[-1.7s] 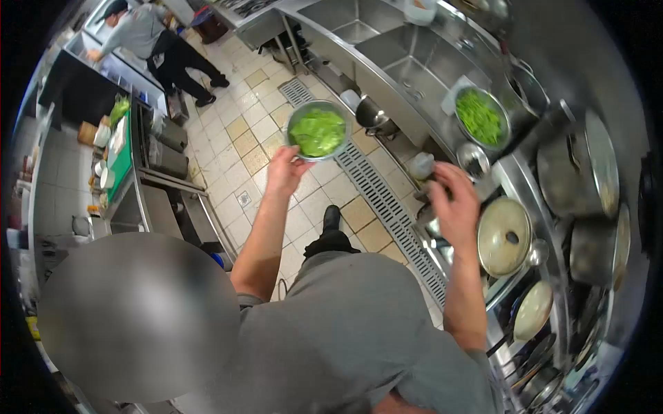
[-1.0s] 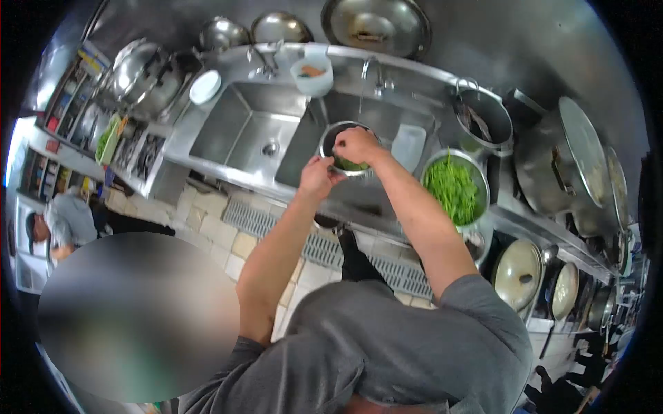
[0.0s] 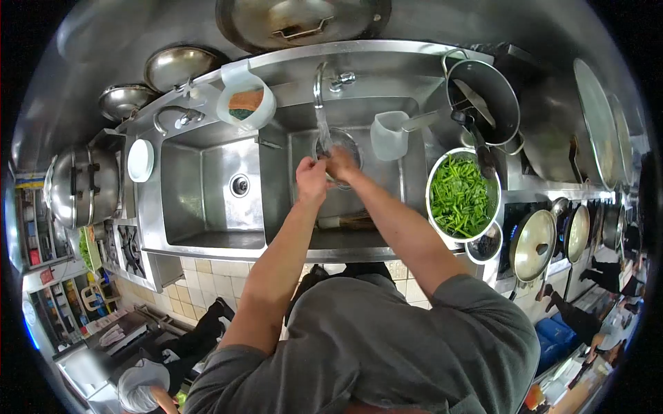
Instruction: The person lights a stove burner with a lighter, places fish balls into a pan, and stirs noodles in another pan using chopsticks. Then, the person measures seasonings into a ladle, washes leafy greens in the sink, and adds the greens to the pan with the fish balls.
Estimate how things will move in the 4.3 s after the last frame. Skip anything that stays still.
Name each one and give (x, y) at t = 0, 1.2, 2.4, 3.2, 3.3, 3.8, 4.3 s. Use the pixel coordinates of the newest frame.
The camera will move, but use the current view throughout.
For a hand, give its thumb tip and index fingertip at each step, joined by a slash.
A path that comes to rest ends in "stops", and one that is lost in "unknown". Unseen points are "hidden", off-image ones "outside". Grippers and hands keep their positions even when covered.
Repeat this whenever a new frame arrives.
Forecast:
small steel bowl: (338, 155) (344, 150) (327, 211) (344, 274) (344, 276) (361, 307) (307, 356)
left hand: (322, 159)/(321, 160) (321, 158)/(319, 156) (326, 207)/(318, 197) (343, 276)/(339, 271) (347, 280)/(345, 274) (345, 305)/(344, 299) (332, 344)/(323, 325)
right hand: (318, 157)/(325, 154) (350, 69)/(352, 67) (291, 199)/(289, 192) (343, 237)/(329, 248) (347, 242)/(333, 248) (335, 276)/(342, 256) (302, 261)/(287, 269)

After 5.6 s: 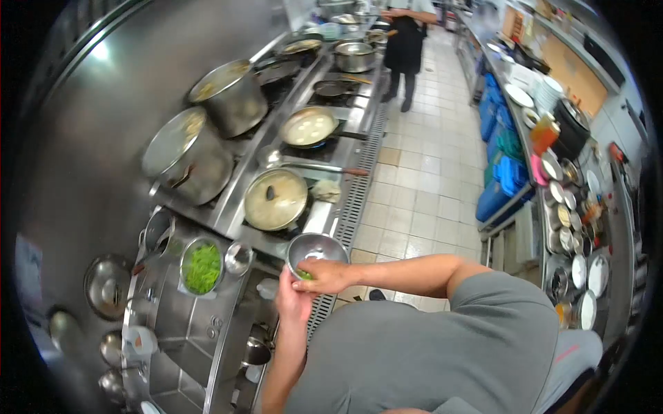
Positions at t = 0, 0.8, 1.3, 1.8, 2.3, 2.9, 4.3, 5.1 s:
small steel bowl: (317, 259) (518, 304) (546, 353) (553, 349) (554, 340) hidden hidden hidden
bunch of lettuce leaves: (305, 274) (509, 299) (542, 352) (559, 358) (556, 361) (551, 242) (320, 111) (313, 113)
mesh skimmer with wooden handle: hidden hidden hidden hidden hidden hidden (332, 6) (314, 12)
left hand: (287, 266)/(305, 258) (522, 283)/(520, 285) (550, 341)/(550, 338) (543, 349)/(549, 352) (542, 354)/(541, 345) (553, 222)/(561, 232) (312, 98)/(317, 105) (347, 89)/(341, 90)
right hand: (297, 284)/(303, 274) (516, 294)/(514, 296) (551, 346)/(551, 343) (569, 353)/(570, 347) (565, 353)/(567, 345) (554, 236)/(556, 226) (364, 56)/(355, 51) (339, 1)/outside

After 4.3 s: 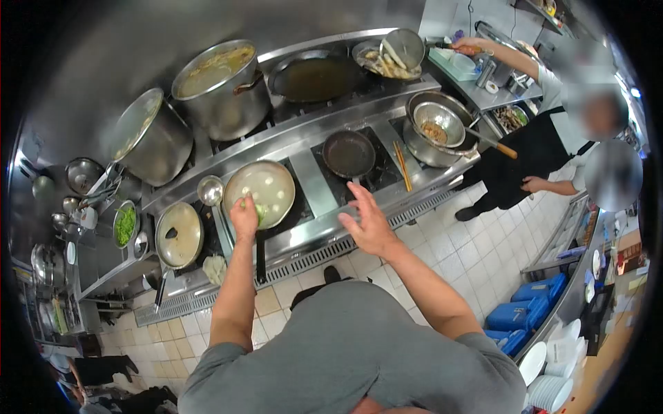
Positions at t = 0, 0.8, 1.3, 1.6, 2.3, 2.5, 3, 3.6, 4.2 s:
mesh skimmer with wooden handle: (404, 49) (433, 34) (447, 41) (434, 44) (436, 49) (438, 57) (457, 56) (455, 117) (437, 118)
batch of fried strips: (385, 65) (385, 65) (385, 65) (385, 65) (385, 65) (385, 65) (416, 56) (430, 120) (437, 114)
left hand: (248, 192)/(253, 202) (286, 227)/(271, 224) (345, 337)/(334, 340) (369, 350)/(362, 354) (379, 333)/(373, 336) (381, 339)/(379, 341) (370, 322)/(364, 325) (339, 302)/(334, 304) (329, 340)/(327, 341)
right hand: (343, 215)/(353, 183) (491, 47)/(497, 41) (490, 72)/(492, 68) (478, 67)/(482, 66) (456, 76)/(458, 79) (452, 75)/(454, 79) (480, 87)/(477, 89) (489, 165)/(485, 169) (480, 108)/(483, 108)

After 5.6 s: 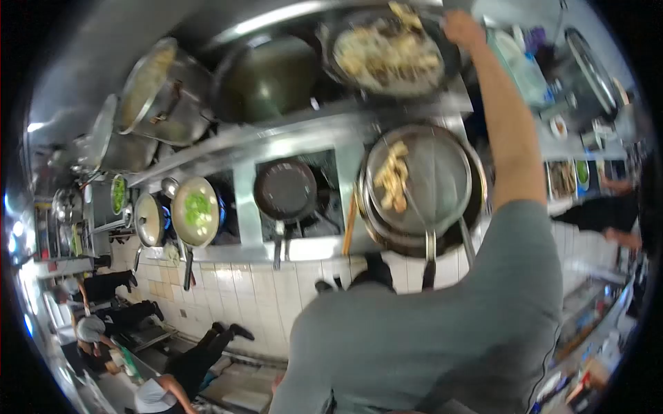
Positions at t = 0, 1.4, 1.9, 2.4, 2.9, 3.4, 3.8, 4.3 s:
metal tongs: (429, 20) (462, 186) (468, 182) (413, 38) (383, 27) (480, 134) (480, 209) (423, 76)
left hand: (279, 364)/(280, 361) (258, 318)/(258, 315) (261, 320)/(261, 317) (264, 337)/(264, 335) (291, 361)/(291, 360) (253, 318)/(253, 316) (257, 301)/(257, 298) (269, 334)/(269, 332)
right hand: (445, 19)/(449, 19) (478, 202)/(479, 196) (488, 200)/(495, 196) (439, 47)/(440, 45) (400, 21)/(404, 22) (505, 145)/(505, 135) (501, 226)/(500, 215) (443, 85)/(445, 74)

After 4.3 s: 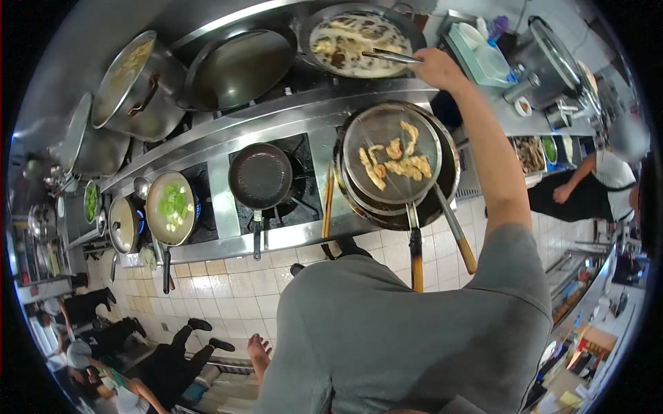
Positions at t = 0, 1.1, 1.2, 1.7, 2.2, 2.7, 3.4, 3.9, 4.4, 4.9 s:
mesh skimmer with wooden handle: (393, 155) (393, 155) (393, 155) (393, 155) (393, 155) (401, 166) (388, 172) (349, 167) (264, 171) (397, 142)
metal tongs: (394, 57) (427, 144) (443, 155) hidden hidden hidden hidden hidden hidden hidden
batch of fried strips: (395, 160) (395, 160) (395, 160) (395, 160) (395, 160) (401, 164) (379, 162) (352, 153) (255, 189) (255, 189)
left hand: (256, 332)/(255, 331) (244, 318)/(243, 316) (237, 310)/(236, 307) (222, 315)/(222, 312) (260, 345)/(259, 342) (267, 341)/(264, 337) (272, 348)/(269, 344) (265, 317)/(266, 316) (262, 254)/(266, 250) (255, 267)/(260, 264)
right hand: (413, 64)/(414, 55) (452, 151)/(451, 138) (460, 172)/(462, 158) (461, 205)/(467, 202) (420, 288)/(428, 274) (426, 290)/(418, 290) (414, 290)/(406, 289) (380, 300)/(383, 302) (305, 286)/(315, 281) (361, 300)/(368, 296)

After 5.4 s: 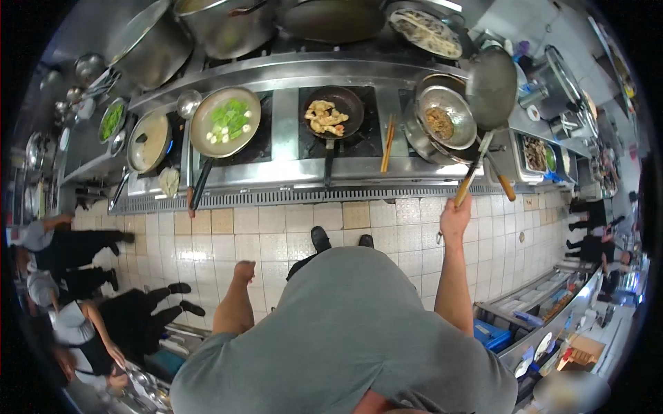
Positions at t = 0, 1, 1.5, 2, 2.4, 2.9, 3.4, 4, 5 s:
bunch of lettuce leaves: (230, 118) (230, 118) (230, 118) (230, 118) (230, 118) (230, 118) (230, 118) (230, 118) (210, 124)
mesh skimmer with wooden handle: (492, 88) (470, 32) (434, 24) (474, 16) (453, 87) (451, 103) stops
left hand: (255, 261)/(254, 265) (301, 284)/(299, 287) (286, 264)/(284, 266) (295, 291)/(292, 291) (233, 238)/(233, 239) (199, 270)/(203, 272) (159, 249)/(171, 242) (180, 282)/(184, 286) (154, 289)/(155, 288)
right hand: (452, 196)/(457, 190) (494, 92)/(494, 94) (491, 57)/(480, 44) (505, 88)/(503, 87) (439, 153)/(436, 157) (441, 173)/(446, 177) (372, 102)/(369, 103) (256, 210)/(262, 211) (198, 175)/(194, 182)

